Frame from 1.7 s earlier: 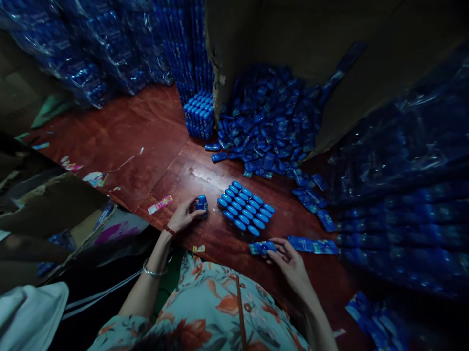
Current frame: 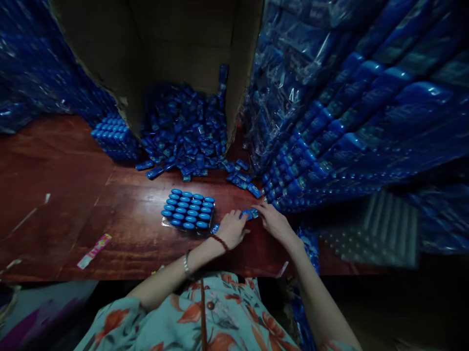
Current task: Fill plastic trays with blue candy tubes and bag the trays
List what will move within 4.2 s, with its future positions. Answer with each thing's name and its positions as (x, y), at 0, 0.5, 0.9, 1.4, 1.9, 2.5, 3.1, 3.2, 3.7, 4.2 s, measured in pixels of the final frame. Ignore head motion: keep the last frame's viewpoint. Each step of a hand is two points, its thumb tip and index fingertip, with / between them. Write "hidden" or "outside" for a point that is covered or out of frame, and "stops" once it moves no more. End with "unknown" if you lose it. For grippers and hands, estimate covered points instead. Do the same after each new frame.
blue candy tube: (243, 214) (230, 238) (149, 227) (157, 225) (155, 230) (156, 227) (166, 225) (165, 230) (169, 233) (171, 233)
blue candy tube: (253, 213) (251, 217) (238, 229) (210, 234) (212, 237) (213, 239) (206, 229) (205, 230) (209, 228) (210, 227)
left hand: (249, 227)/(249, 215) (234, 246)/(236, 238) (140, 226)/(137, 227) (155, 225)/(155, 222) (153, 232)/(147, 227) (151, 229)/(146, 225) (159, 229)/(169, 225) (159, 232)/(169, 227) (161, 236)/(170, 231) (161, 238)/(172, 233)
right hand: (262, 214)/(250, 206) (254, 220)/(251, 212) (237, 232)/(235, 225) (212, 238)/(207, 231) (212, 240)/(214, 232) (214, 240)/(217, 232) (209, 234)/(196, 233) (208, 234)/(195, 233) (211, 232)/(200, 232) (213, 229)/(204, 228)

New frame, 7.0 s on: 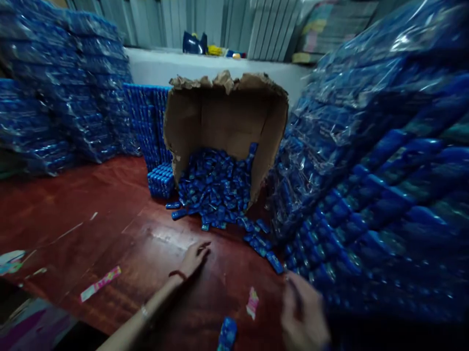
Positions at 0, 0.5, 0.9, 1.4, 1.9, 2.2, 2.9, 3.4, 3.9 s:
left hand: (213, 245)/(215, 242) (194, 224)/(192, 213) (214, 206)/(212, 196) (211, 216)/(206, 207) (203, 221)/(200, 210) (206, 230)/(207, 218) (227, 255)/(229, 244) (224, 261)/(227, 253) (206, 251)/(207, 242)

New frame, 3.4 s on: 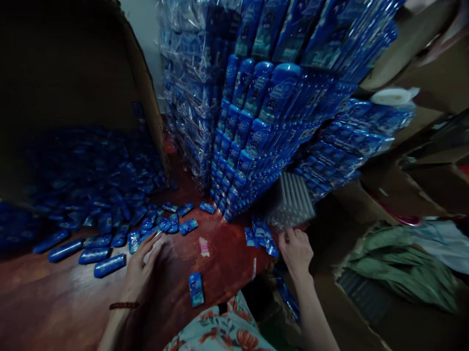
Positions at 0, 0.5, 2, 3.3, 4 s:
clear plastic tray: (282, 237) (244, 239) (139, 308) stops
blue candy tube: hidden hidden (76, 329) (121, 289) (121, 289)
blue candy tube: hidden hidden (100, 274) (111, 267) (112, 265)
left hand: (159, 246)/(162, 235) (134, 255)/(133, 244) (97, 321)/(92, 307) (103, 265)/(99, 259) (112, 263)/(107, 264)
right hand: (283, 231)/(283, 228) (255, 233)/(257, 224) (147, 265)/(145, 257) (157, 242)/(145, 245) (216, 250)/(215, 255)

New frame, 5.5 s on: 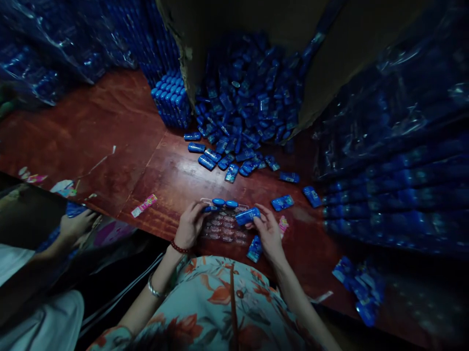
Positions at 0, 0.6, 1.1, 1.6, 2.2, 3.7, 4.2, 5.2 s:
blue candy tube: (210, 209) (219, 208) (231, 191) stops
blue candy tube: (247, 216) (231, 212) (244, 194) stops
blue candy tube: (207, 163) (207, 163) (207, 163) (208, 180) (211, 209) (231, 199) stops
blue candy tube: (232, 173) (232, 173) (232, 173) (233, 175) (263, 208) (244, 203) stops
blue candy tube: hidden hidden hidden hidden (214, 158) (214, 158) (195, 204) (222, 209)
blue candy tube: hidden hidden hidden hidden (269, 184) (267, 185) (254, 223) (235, 214)
left hand: (207, 212)/(211, 207) (220, 216)/(225, 212) (205, 180)/(206, 173) unknown
right hand: (257, 215)/(257, 206) (233, 218)/(224, 211) (240, 201)/(234, 190) (226, 183)/(229, 167) (265, 209)/(266, 205) (273, 190)/(261, 178) (252, 223)/(249, 217) (240, 219)/(229, 209)

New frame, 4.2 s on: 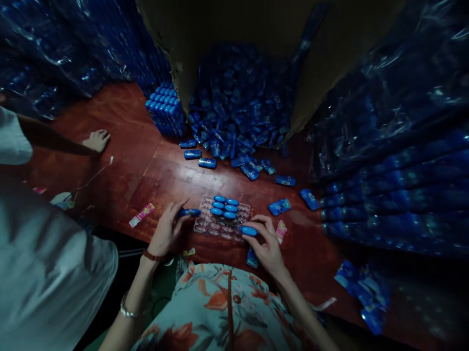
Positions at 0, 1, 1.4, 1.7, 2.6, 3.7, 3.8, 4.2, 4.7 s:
clear plastic tray: (222, 218) (222, 218) (222, 218) (222, 218) (222, 218) (230, 210) stops
blue candy tube: (252, 257) (252, 257) (252, 257) (252, 257) (252, 257) (252, 257) (252, 257) (252, 257) (270, 228)
blue candy tube: (190, 213) (216, 217) (218, 215) (219, 216) (222, 210) stops
blue candy tube: (248, 230) (230, 221) (231, 219) (231, 219) (234, 212) stops
blue candy tube: (207, 163) (207, 163) (207, 163) (207, 163) (202, 173) (220, 219) stops
blue candy tube: (279, 207) (279, 207) (279, 207) (279, 207) (261, 222) (235, 219) stops
left hand: (189, 212)/(191, 199) (210, 222)/(219, 217) (209, 223)/(220, 216) (218, 220)/(226, 217) (207, 173)/(206, 170) (214, 223)/(223, 217) (214, 222)/(223, 217) (223, 220)/(229, 216) (199, 157)/(196, 154)
right hand: (248, 230)/(245, 223) (237, 226)/(225, 215) (239, 224)/(227, 213) (239, 224)/(226, 213) (257, 225)/(254, 214) (234, 224)/(228, 222) (234, 224)/(228, 220) (253, 261)/(256, 238) (260, 226)/(273, 217)

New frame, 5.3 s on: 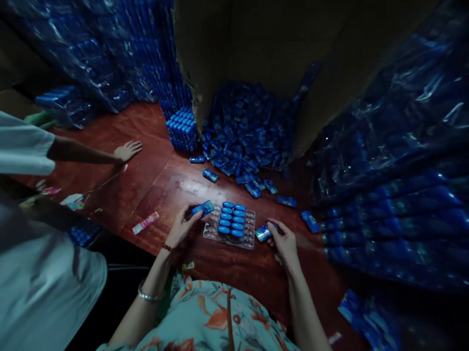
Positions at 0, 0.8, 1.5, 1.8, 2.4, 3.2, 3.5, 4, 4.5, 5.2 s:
blue candy tube: (265, 232) (235, 243) stops
blue candy tube: (203, 209) (221, 240) stops
blue candy tube: (210, 175) (210, 175) (210, 175) (210, 177) (194, 204) (205, 206) (204, 205) (211, 206) (219, 205) (216, 203)
blue candy tube: hidden hidden hidden (266, 187) (239, 181) (265, 218) (252, 211) stops
left hand: (201, 211)/(200, 207) (216, 243)/(226, 239) (201, 179)/(199, 174) (215, 176)/(209, 174) (193, 205)/(192, 202) (205, 207)/(206, 201) (203, 207)/(203, 202) (209, 207)/(212, 204) (216, 208)/(220, 210) (201, 162)/(203, 158)
right hand: (267, 222)/(266, 219) (242, 249)/(233, 242) (261, 200)/(255, 198) (264, 184)/(259, 183) (241, 182)/(238, 180) (265, 218)/(264, 216) (255, 212)/(252, 211) (252, 213)/(251, 210) (250, 213)/(248, 209) (251, 198)/(258, 197)

